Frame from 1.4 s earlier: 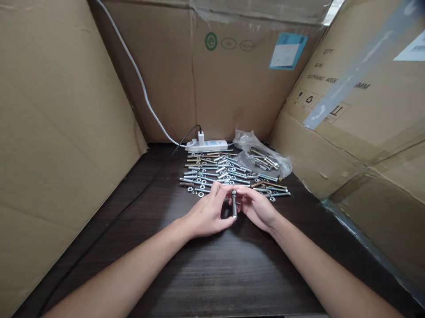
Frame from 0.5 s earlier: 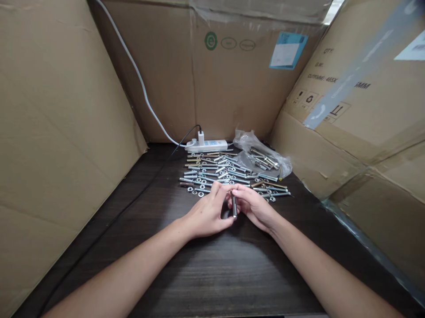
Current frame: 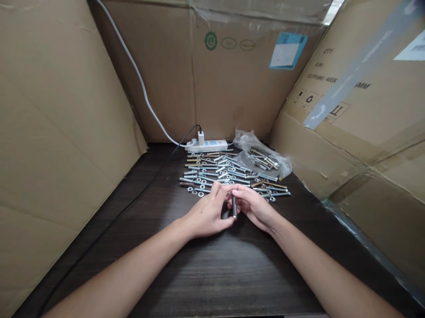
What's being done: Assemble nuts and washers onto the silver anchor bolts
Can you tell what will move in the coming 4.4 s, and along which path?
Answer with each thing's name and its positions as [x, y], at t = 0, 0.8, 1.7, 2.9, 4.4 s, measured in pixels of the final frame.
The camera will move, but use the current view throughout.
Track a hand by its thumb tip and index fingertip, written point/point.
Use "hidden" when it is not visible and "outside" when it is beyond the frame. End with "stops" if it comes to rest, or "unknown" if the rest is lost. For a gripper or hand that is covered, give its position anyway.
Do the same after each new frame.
silver anchor bolt: [234, 206] [234, 204] [235, 203] [234, 204] [228, 189]
left hand: [232, 218]/[238, 189] [232, 217]/[238, 189] [232, 217]/[238, 190] [232, 218]/[238, 190] [230, 199]/[226, 204]

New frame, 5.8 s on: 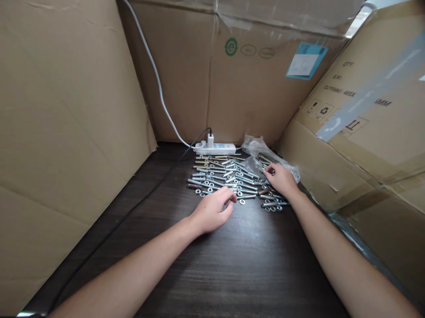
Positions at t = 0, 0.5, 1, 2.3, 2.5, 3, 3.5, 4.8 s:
silver anchor bolt: hidden hidden [232, 193] [223, 187] [222, 189] [222, 188] [221, 186] [224, 189]
left hand: [230, 205]/[236, 206] [225, 197]/[231, 198] [196, 180]/[199, 183] [205, 186]/[210, 183] [205, 186]/[212, 182] [206, 183]/[212, 181] [207, 186]/[216, 176] [222, 204]/[225, 177]
right hand: [266, 173]/[266, 174] [254, 185]/[251, 186] [242, 195]/[238, 195] [235, 191]/[233, 191] [234, 193]/[232, 193] [232, 196]/[231, 196] [231, 198]/[230, 197] [224, 198]/[222, 198]

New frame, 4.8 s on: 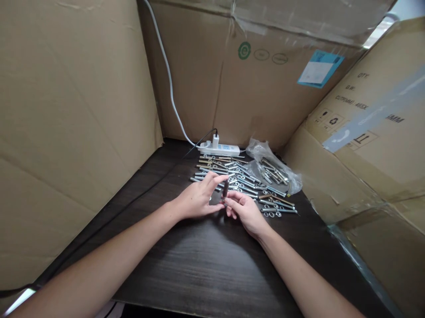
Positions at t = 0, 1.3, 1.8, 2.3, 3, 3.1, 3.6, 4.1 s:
silver anchor bolt: [225, 191] [231, 194] hidden hidden [226, 204] [211, 208] hidden hidden
left hand: [222, 205]/[228, 179] [224, 206]/[228, 184] [214, 193]/[215, 194] [210, 189]/[212, 191] [195, 181]/[199, 185] [200, 180]/[203, 183] stops

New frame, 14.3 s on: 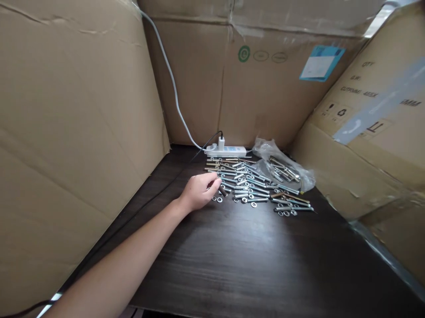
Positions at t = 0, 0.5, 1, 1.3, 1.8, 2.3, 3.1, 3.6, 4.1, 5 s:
silver anchor bolt: hidden [236, 196] [243, 197] [243, 199] [242, 200] [241, 204] [241, 201] [242, 201] [243, 203] [241, 205]
flat silver washer: [220, 200] [220, 200] [220, 200] [220, 200] [220, 200] [220, 201] [233, 199] [235, 200] [237, 202] [238, 204]
left hand: [220, 181]/[213, 191] [236, 197]/[233, 203] [207, 187]/[210, 188] [208, 188]/[211, 190] [219, 201]/[222, 198] [219, 202]/[220, 201] [232, 198]/[234, 201] [233, 199]/[232, 199] [233, 203]/[234, 200] [215, 199]/[216, 199]

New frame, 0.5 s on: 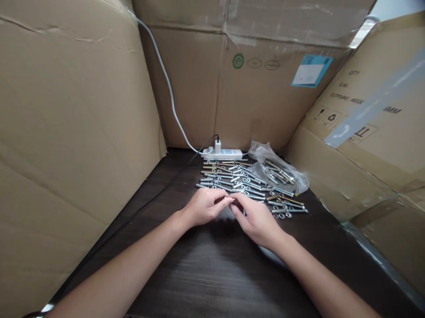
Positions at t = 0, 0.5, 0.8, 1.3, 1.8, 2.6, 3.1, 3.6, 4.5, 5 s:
silver anchor bolt: [232, 200] [239, 201] [239, 203] [238, 204] [237, 208] [237, 205] [238, 205] [239, 207] [238, 209] [240, 206]
flat silver washer: [217, 203] [217, 203] [217, 203] [217, 203] [217, 205] [230, 203] [232, 204] [233, 206] [235, 208] [236, 204]
thin split lock washer: [211, 202] [211, 202] [211, 202] hidden hidden hidden hidden hidden [211, 202] [230, 203]
left hand: [232, 201]/[229, 207] [203, 191]/[207, 191] [205, 192]/[208, 194] [216, 205]/[219, 202] [215, 206]/[217, 205] [228, 202]/[230, 205] [230, 203]/[229, 203] [230, 207]/[231, 204] [212, 203]/[213, 203] [230, 206]/[231, 207]
right hand: [233, 207]/[230, 204] [242, 205]/[236, 202] [241, 208]/[235, 206] [238, 209]/[233, 207] [236, 212]/[232, 209] [237, 209]/[233, 208] [238, 209]/[234, 209] [235, 211]/[232, 209] [235, 213]/[233, 212] [237, 209]/[235, 208]

